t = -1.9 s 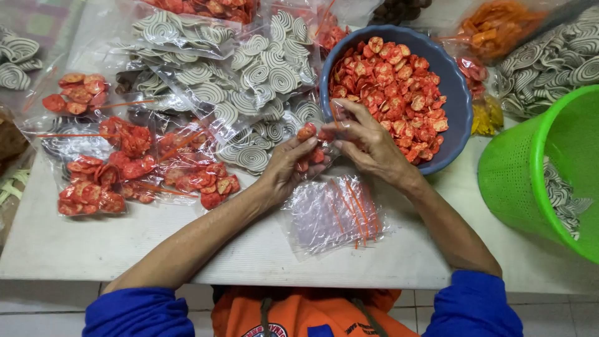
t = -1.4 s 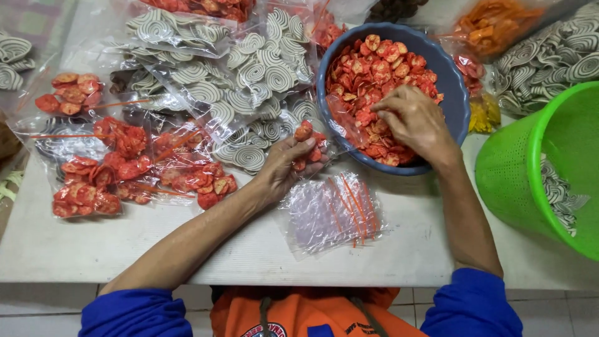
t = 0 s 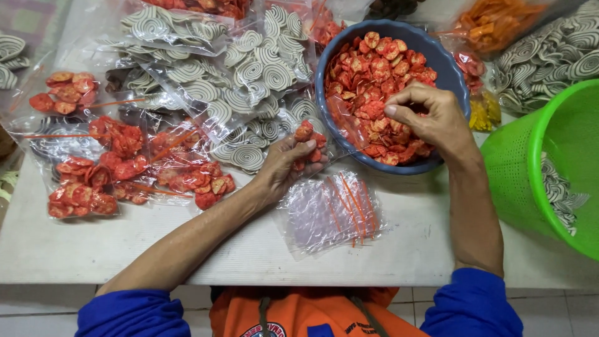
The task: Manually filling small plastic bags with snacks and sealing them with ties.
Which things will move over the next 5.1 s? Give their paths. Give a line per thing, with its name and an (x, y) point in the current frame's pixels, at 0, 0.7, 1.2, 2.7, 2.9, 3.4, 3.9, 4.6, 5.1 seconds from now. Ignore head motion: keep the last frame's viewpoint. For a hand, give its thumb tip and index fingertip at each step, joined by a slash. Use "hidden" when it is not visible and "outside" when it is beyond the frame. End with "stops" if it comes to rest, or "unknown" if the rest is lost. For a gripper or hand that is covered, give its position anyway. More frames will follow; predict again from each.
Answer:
red snack chip: hidden (383, 133) (349, 146) hidden hidden hidden hidden hidden hidden
right hand: (385, 111)/(384, 106) (370, 131)/(368, 127) (361, 144)/(357, 143) (374, 126)/(357, 125) (386, 112)/(380, 109) (377, 123)/(371, 113) (376, 125)/(373, 114) (370, 126)/(368, 123) (364, 130)/(364, 127)

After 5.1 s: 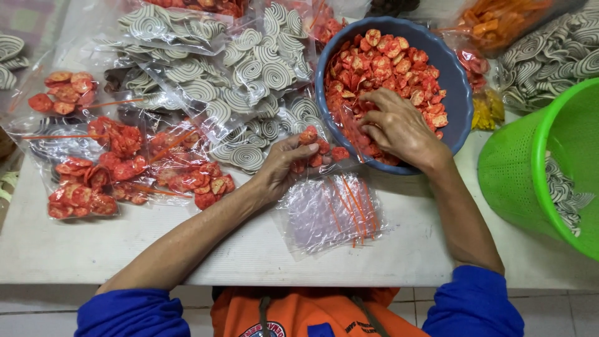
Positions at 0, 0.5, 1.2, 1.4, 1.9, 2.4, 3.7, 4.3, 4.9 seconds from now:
right hand: (365, 130)/(364, 127) (357, 139)/(353, 128) (377, 121)/(375, 116) (380, 118)/(375, 114) (388, 141)/(381, 135) (375, 140)/(371, 126) (356, 140)/(356, 137) (355, 140)/(347, 135) (368, 132)/(361, 127)

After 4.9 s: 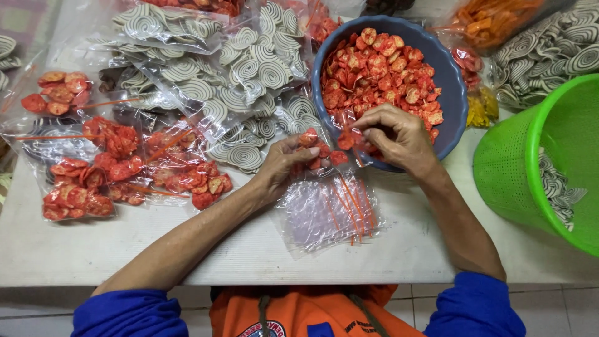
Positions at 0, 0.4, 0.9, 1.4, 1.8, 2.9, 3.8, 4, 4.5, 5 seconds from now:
right hand: (365, 129)/(358, 124) (362, 133)/(352, 127) (368, 130)/(358, 130) (358, 145)/(353, 134) (356, 146)/(349, 143) (410, 106)/(414, 103) (387, 122)/(374, 105) (391, 120)/(378, 109) (386, 116)/(383, 114) (381, 122)/(375, 115)

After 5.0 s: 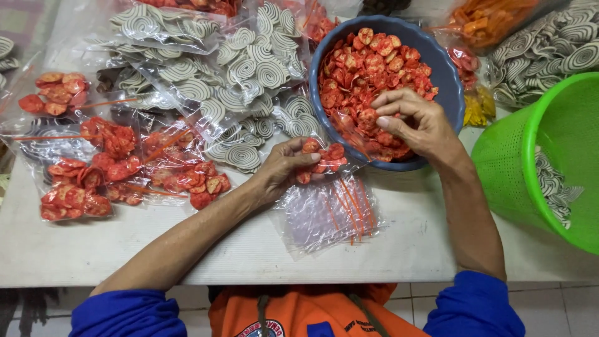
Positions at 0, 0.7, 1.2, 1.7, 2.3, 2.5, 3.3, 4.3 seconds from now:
red snack chip: (369, 118) (346, 144) (339, 146) hidden hidden hidden hidden hidden
left hand: (319, 155)/(320, 145) (321, 159)/(322, 148) (325, 159)/(323, 158) (323, 151)/(319, 151) stops
right hand: (378, 121)/(373, 114) (358, 142)/(352, 141) (349, 144)/(348, 142) (348, 143)/(344, 145) (360, 135)/(337, 138) (363, 133)/(340, 141) (375, 112)/(360, 109) (369, 121)/(361, 113)

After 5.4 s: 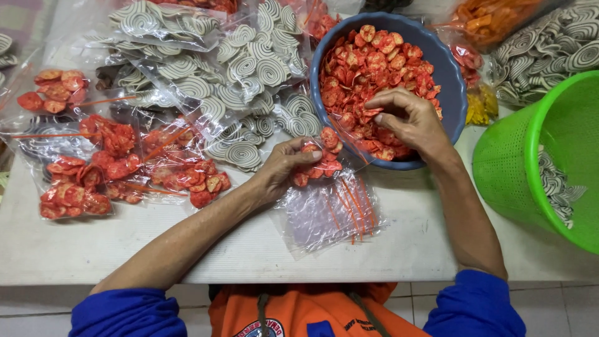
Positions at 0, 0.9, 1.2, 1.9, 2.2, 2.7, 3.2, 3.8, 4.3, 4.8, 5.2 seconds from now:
red snack chip: (372, 111) (362, 128) (359, 132) (361, 132) (362, 132) hidden hidden hidden hidden hidden hidden
red snack chip: hidden hidden hidden hidden hidden hidden hidden (384, 118) (367, 135) (362, 141) (359, 140)
right hand: (375, 120)/(368, 107) (364, 135)/(356, 121) (362, 139)/(354, 126) (363, 138)/(354, 128) (365, 138)/(356, 125) (378, 118)/(370, 108) (397, 132)/(390, 135) (389, 122)/(379, 114) (374, 136)/(373, 137) (371, 147)/(376, 148) (367, 140)/(363, 141)

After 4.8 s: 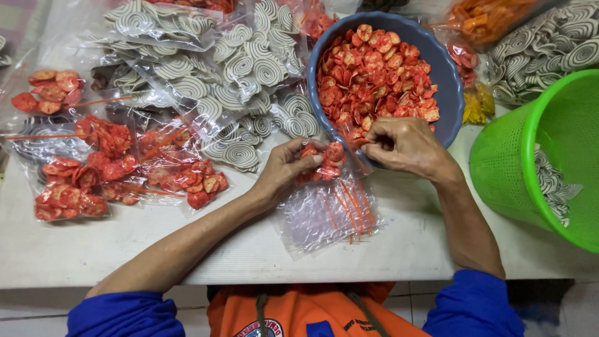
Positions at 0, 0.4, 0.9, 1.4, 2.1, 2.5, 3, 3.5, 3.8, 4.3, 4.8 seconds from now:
small clear zip bag of red chips: (334, 157) (335, 159) (334, 160) (333, 158) (326, 160) (328, 159) (326, 159) (323, 176) (317, 170) (311, 174) (315, 174)
red snack chip: (359, 141) (356, 140) (355, 147) (346, 146) hidden hidden hidden hidden hidden hidden hidden
left hand: (322, 157)/(324, 145) (325, 161)/(326, 148) (329, 160)/(331, 147) (324, 156)/(324, 147) (314, 151)/(317, 147) (318, 151)/(320, 147) (320, 149)/(321, 151) (334, 179)/(334, 166) (324, 166)/(323, 153) (327, 162)/(328, 136) (325, 168)/(327, 150)
right hand: (369, 147)/(373, 148) (363, 140)/(360, 141) (365, 150)/(371, 155) (358, 145)/(359, 144) (349, 150)/(344, 139) (364, 138)/(353, 137) (349, 143)/(345, 136) (339, 150)/(330, 145) (347, 157)/(331, 154) (333, 158)/(326, 149) (350, 146)/(338, 143)

